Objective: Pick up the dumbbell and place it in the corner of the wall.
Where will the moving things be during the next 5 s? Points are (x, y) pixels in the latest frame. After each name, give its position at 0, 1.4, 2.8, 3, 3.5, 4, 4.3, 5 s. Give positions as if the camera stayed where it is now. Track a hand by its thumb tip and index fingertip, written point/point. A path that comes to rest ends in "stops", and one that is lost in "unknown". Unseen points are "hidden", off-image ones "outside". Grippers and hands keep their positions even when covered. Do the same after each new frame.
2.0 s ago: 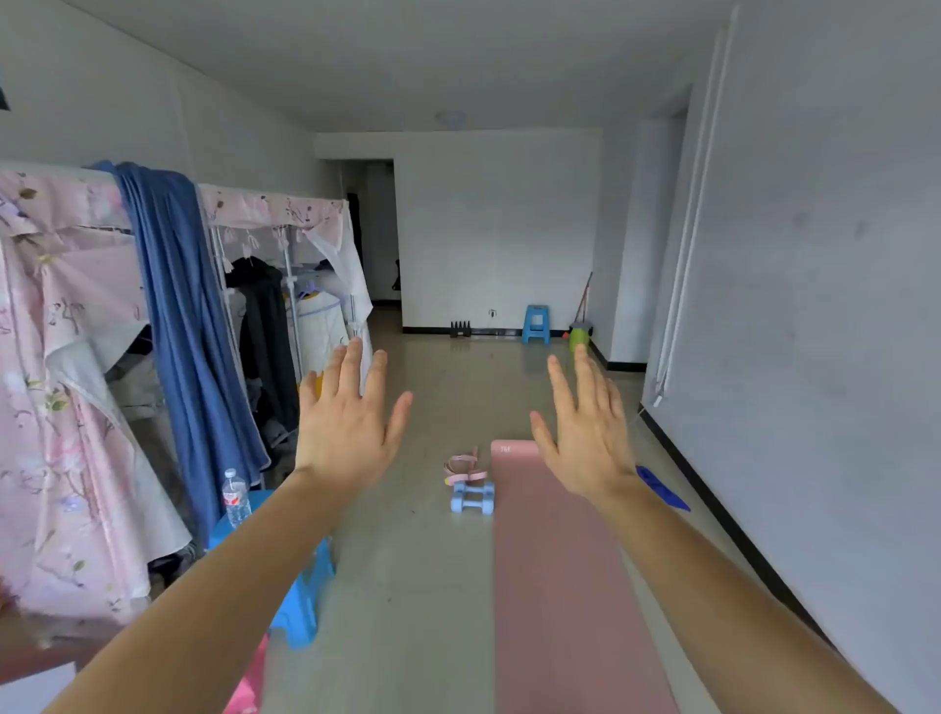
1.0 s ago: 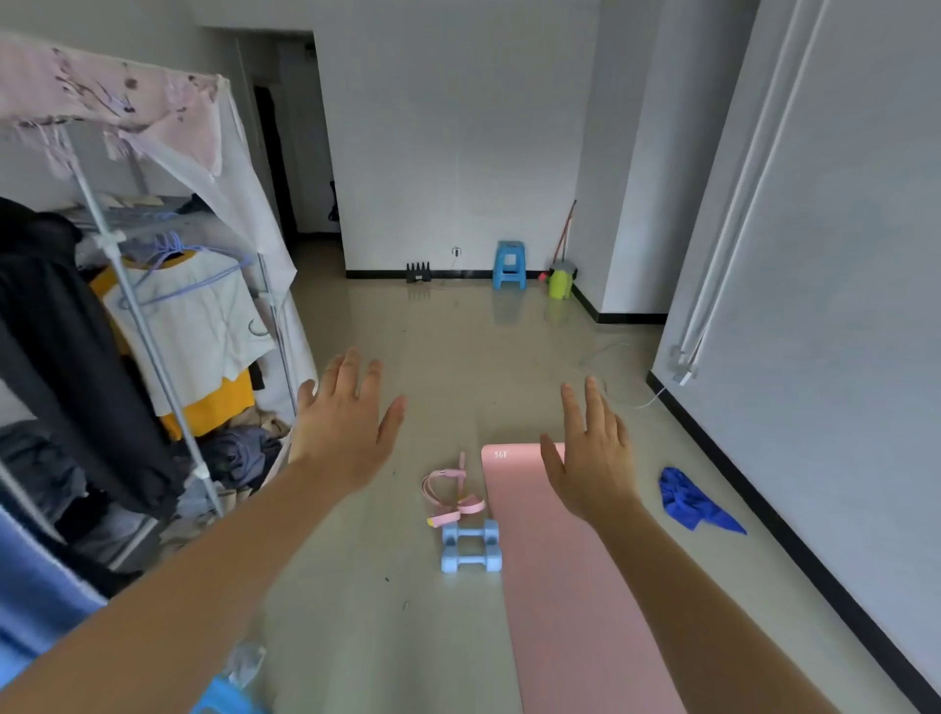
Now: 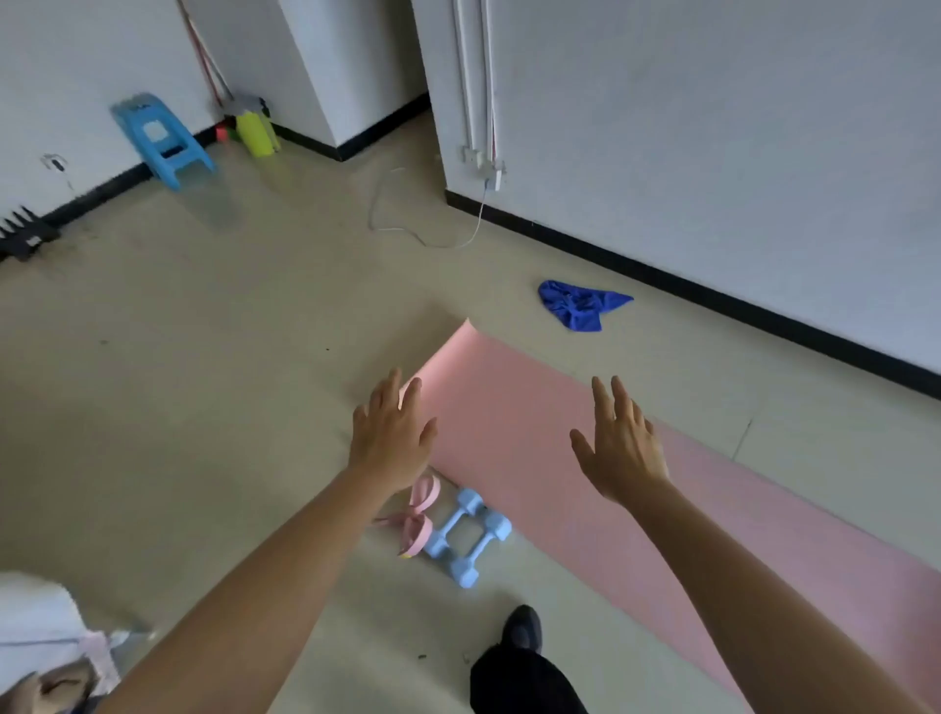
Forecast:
left hand: (432, 418)/(413, 379) (453, 520)/(452, 522) unknown
right hand: (574, 428)/(604, 377) (474, 542)/(475, 545) unknown

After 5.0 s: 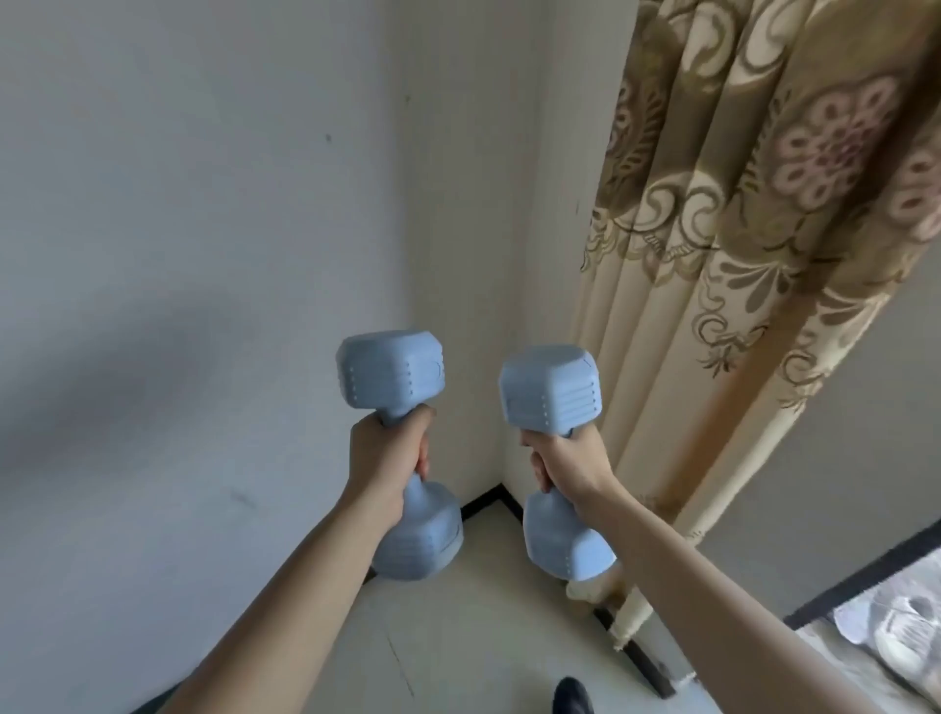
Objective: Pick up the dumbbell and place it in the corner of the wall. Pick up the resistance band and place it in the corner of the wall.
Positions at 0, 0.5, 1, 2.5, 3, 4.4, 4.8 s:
light blue dumbbell: (404, 453) (466, 461) (456, 566) (420, 558) (420, 558) hidden hidden
light blue dumbbell: (560, 462) (536, 431) (514, 533) (441, 540) (441, 540) hidden hidden
left hand: (431, 421)/(421, 436) (474, 433)/(472, 440) (460, 546)/(459, 546) (411, 548)/(395, 546) (325, 333)/(289, 316) unknown
right hand: (529, 441)/(537, 448) (515, 424)/(529, 426) (496, 528)/(503, 529) (449, 519)/(449, 505) (385, 323)/(387, 294) unknown

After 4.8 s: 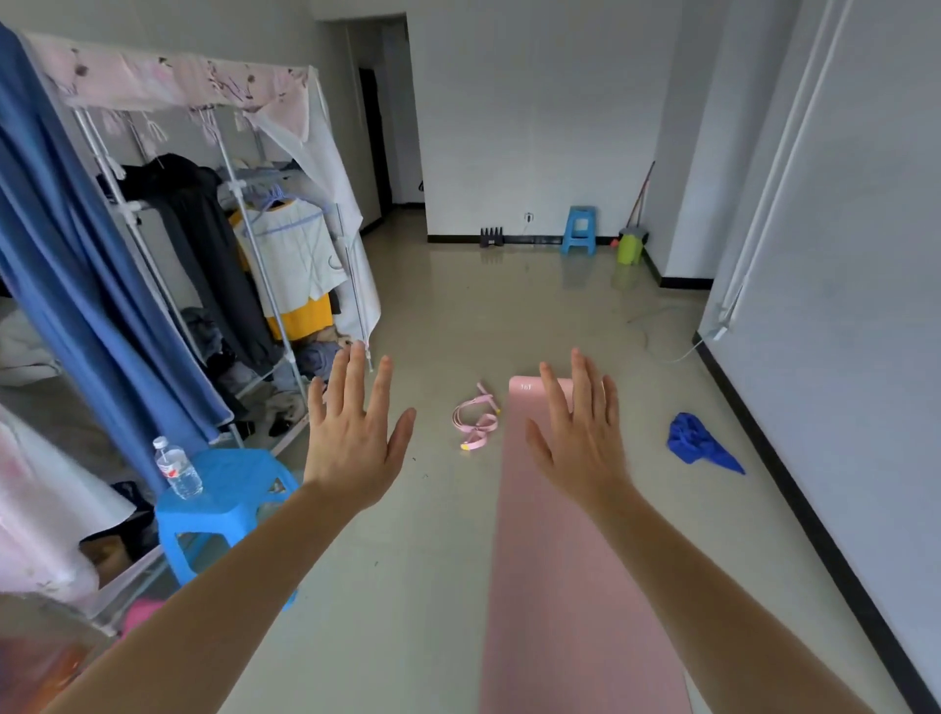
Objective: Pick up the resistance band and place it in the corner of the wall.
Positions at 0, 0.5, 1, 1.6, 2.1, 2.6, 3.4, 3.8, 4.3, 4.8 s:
pink pedal resistance band: (476, 420) (476, 420) (476, 420) (476, 420) (476, 420) (476, 420) (485, 378) (511, 308) (503, 262) (439, 292)
left hand: (408, 409)/(382, 363) (337, 292)/(326, 270) (402, 253)/(403, 238) (485, 234)/(491, 228) (511, 296)/(521, 294) (473, 389)/(482, 389) (481, 360)/(485, 363) (514, 288)/(515, 290) (511, 239)/(518, 238) (454, 269)/(469, 266)
right hand: (533, 416)/(550, 366) (408, 310)/(416, 277) (453, 273)/(466, 249) (512, 257)/(527, 243) (514, 317)/(531, 312) (471, 412)/(488, 409) (485, 391)/(498, 391) (505, 320)/(521, 321) (486, 275)/(501, 272) (407, 303)/(414, 301)

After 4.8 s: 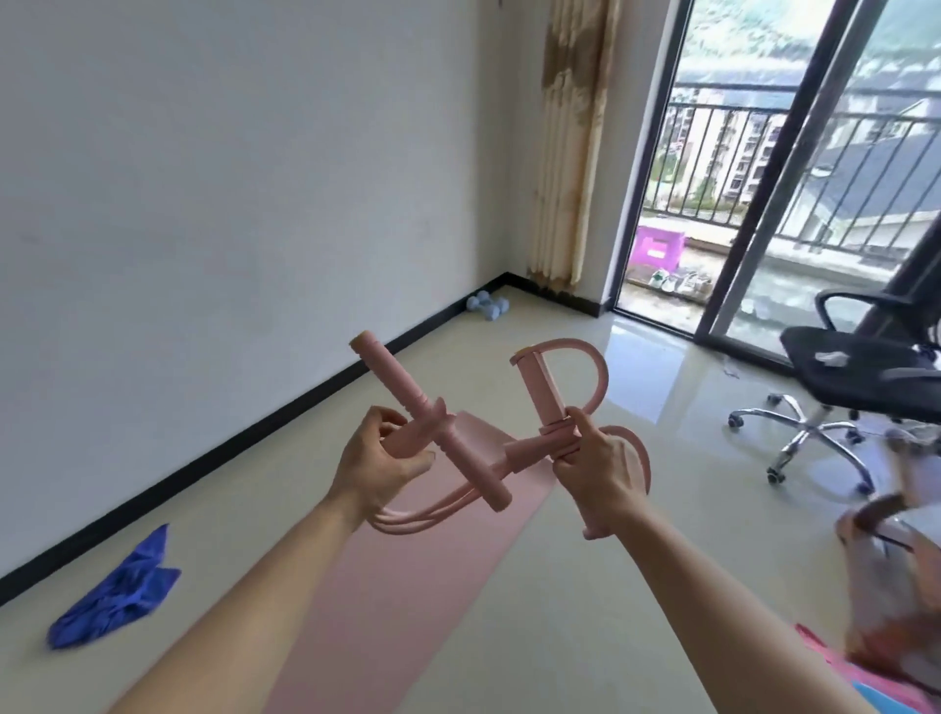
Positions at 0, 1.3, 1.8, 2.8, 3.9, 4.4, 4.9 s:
pink pedal resistance band: (497, 445) (566, 212) (527, 191) (487, 247) (470, 309) stops
left hand: (434, 457)/(407, 430) (545, 215)/(543, 208) (512, 192)/(506, 187) (470, 244)/(470, 244) (462, 308)/(457, 307) (471, 263)/(461, 264) (462, 146)/(450, 139)
right hand: (568, 458)/(565, 403) (584, 209)/(582, 194) (541, 184)/(536, 175) (496, 240)/(491, 240) (480, 300)/(476, 299) (482, 255)/(481, 250) (476, 148)/(474, 136)

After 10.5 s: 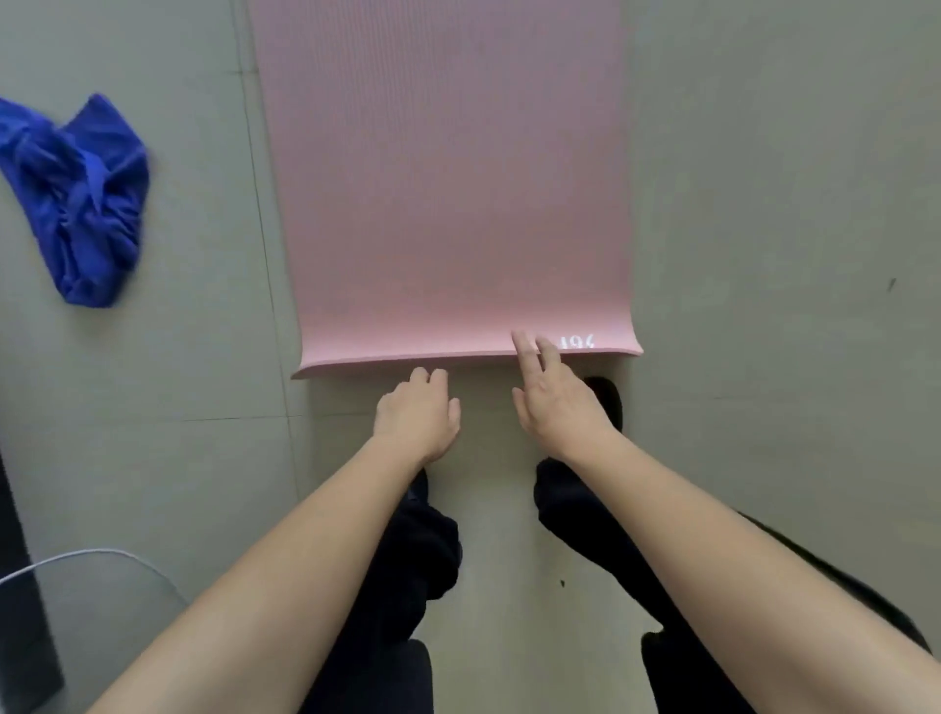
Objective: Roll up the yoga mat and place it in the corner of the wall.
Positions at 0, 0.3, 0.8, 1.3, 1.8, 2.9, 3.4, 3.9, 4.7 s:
pink yoga mat: (448, 184) (460, 227) (457, 187) (454, 165) (444, 180) (446, 170) (458, 183) (453, 155) (450, 138)
left hand: (452, 396)/(438, 375) (464, 360)/(437, 313) (455, 259)/(433, 274) (453, 229)/(426, 231) (438, 233)/(419, 212) (441, 287)/(425, 207) (421, 272)/(433, 209) (425, 241)/(434, 181) (406, 234)/(419, 170)
right hand: (520, 386)/(521, 328) (484, 367)/(496, 302) (484, 314)/(490, 260) (475, 263)/(504, 208) (484, 260)/(497, 194) (497, 198)/(498, 181) (486, 262)/(496, 196) (478, 264)/(490, 171) (476, 242)/(497, 148)

